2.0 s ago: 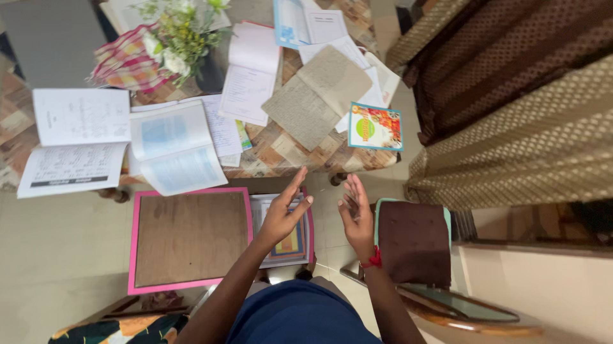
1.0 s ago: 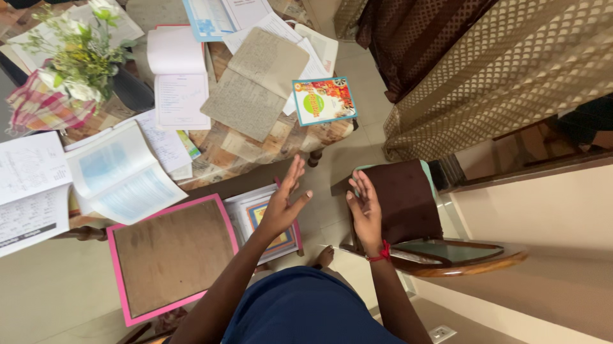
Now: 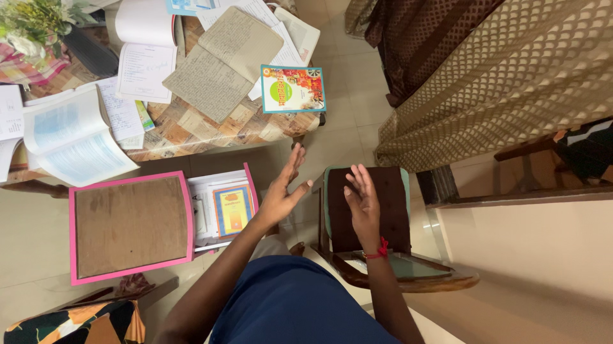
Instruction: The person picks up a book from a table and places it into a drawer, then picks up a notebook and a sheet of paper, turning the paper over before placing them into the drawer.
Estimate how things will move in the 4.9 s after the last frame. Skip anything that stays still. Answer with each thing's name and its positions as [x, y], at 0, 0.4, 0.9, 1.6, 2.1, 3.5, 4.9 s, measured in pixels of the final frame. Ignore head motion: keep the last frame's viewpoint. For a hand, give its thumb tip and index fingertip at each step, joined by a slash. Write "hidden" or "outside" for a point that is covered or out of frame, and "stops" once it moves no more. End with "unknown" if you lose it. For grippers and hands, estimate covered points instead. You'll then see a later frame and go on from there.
left hand: [311, 184]/[296, 144] [315, 163]/[301, 125] [320, 104]/[306, 72] [294, 65]/[283, 42] [281, 59]/[267, 41] [314, 68]/[291, 70] [303, 104]/[289, 105]
right hand: [347, 190]/[360, 165] [348, 170]/[358, 146] [340, 119]/[349, 98] [324, 76]/[332, 60] [312, 59]/[315, 39] [332, 35]/[315, 22] [318, 66]/[306, 57]

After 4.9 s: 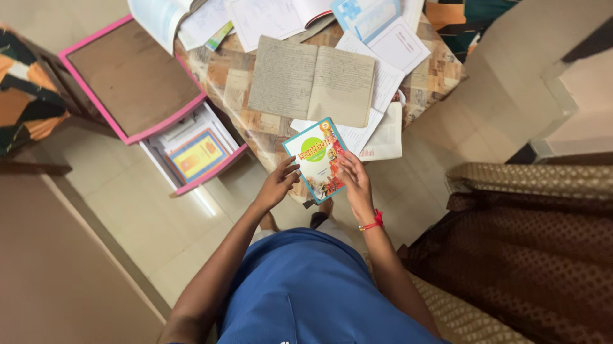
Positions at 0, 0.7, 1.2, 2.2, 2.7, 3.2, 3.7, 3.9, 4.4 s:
illustrated book with teal border: [319, 159] [316, 167] [316, 168] [331, 151] [348, 136] [352, 127] [340, 137] [324, 141] [264, 145]
left hand: [297, 174]/[294, 158] [303, 182]/[289, 177] [301, 180]/[285, 176] [323, 167]/[303, 153] [335, 160]/[315, 142] [338, 154]/[315, 134] [327, 161]/[303, 143] [310, 168]/[277, 146] [244, 176]/[222, 156]
right hand: [341, 171]/[346, 153] [341, 169]/[342, 153] [340, 167]/[340, 159] [352, 145]/[343, 139] [376, 132]/[366, 125] [386, 124]/[371, 109] [372, 130]/[359, 118] [356, 133]/[343, 121] [298, 137]/[287, 126]

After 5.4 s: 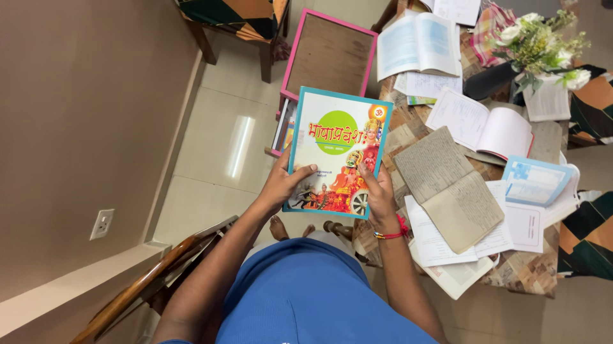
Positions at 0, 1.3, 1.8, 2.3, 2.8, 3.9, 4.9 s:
illustrated book with teal border: [336, 154] [344, 82] [343, 51] outside [345, 0] [360, 67] [344, 44]
left hand: [315, 168]/[307, 138] [323, 99]/[314, 82] [317, 57]/[314, 40] outside outside [334, 54]/[344, 39] [320, 25]/[332, 17]
right hand: [362, 165]/[358, 152] [373, 90]/[365, 82] [375, 61]/[364, 58] [361, 19]/[357, 15] [359, 29]/[360, 26] [388, 90]/[386, 84] [367, 69]/[362, 66]

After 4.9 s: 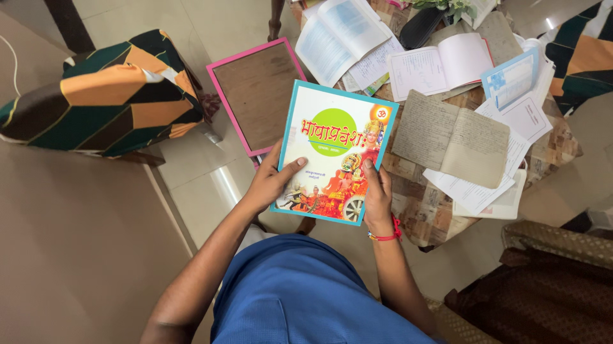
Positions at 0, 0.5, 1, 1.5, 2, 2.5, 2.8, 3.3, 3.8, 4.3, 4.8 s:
illustrated book with teal border: [331, 154] [299, 121] [318, 123] [339, 126] [362, 127] [371, 129] [360, 124] [346, 124] [347, 132] [345, 139] [337, 152]
left hand: [304, 161]/[300, 136] [266, 120]/[272, 102] [283, 120]/[293, 99] [308, 124]/[316, 104] [332, 125]/[337, 106] [342, 125]/[349, 110] [331, 114]/[339, 100] [321, 103]/[334, 100] [324, 107]/[339, 105] [324, 117]/[336, 115] [319, 129]/[326, 132]
right hand: [369, 163]/[357, 156] [328, 147]/[327, 134] [339, 152]/[353, 131] [362, 156]/[373, 135] [385, 157]/[395, 134] [390, 163]/[401, 141] [375, 159]/[391, 140] [354, 161]/[371, 151] [357, 175]/[369, 167] [354, 174]/[369, 171] [347, 183]/[355, 176]

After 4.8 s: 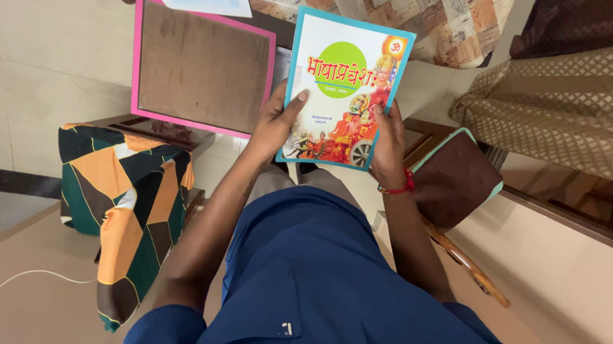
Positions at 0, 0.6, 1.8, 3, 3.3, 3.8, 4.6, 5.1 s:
illustrated book with teal border: [340, 91] [324, 93] [300, 83] [307, 95] [311, 96] [313, 96] [315, 87] [316, 86]
left hand: [305, 94]/[308, 83] [294, 98]/[296, 88] [284, 83]/[286, 82] [294, 95]/[295, 95] [300, 96]/[301, 94] [301, 96]/[302, 93] [296, 96]/[295, 84] [302, 99]/[296, 83]
right hand: [379, 108]/[376, 90] [360, 107]/[352, 95] [321, 96]/[319, 92] [328, 101]/[324, 100] [332, 102]/[329, 101] [331, 104]/[328, 102] [326, 97]/[334, 90] [322, 97]/[335, 89]

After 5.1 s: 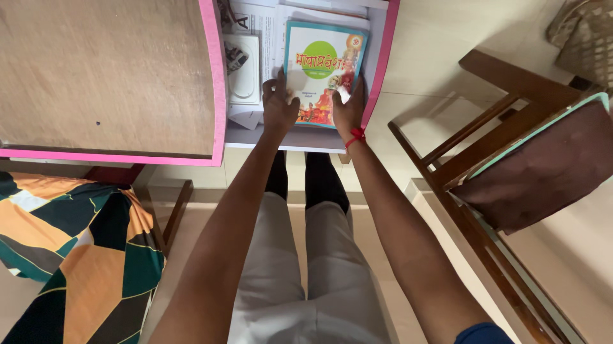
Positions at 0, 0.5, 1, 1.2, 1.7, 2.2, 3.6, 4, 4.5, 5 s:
illustrated book with teal border: [323, 75] [320, 190] stops
left hand: [294, 99]/[279, 67] [301, 102]/[281, 66] [314, 112]/[292, 54] [313, 154]/[284, 63] unknown
right hand: [334, 91]/[358, 72] [331, 107]/[360, 80] [329, 136]/[342, 90] [351, 170]/[376, 106] outside unknown

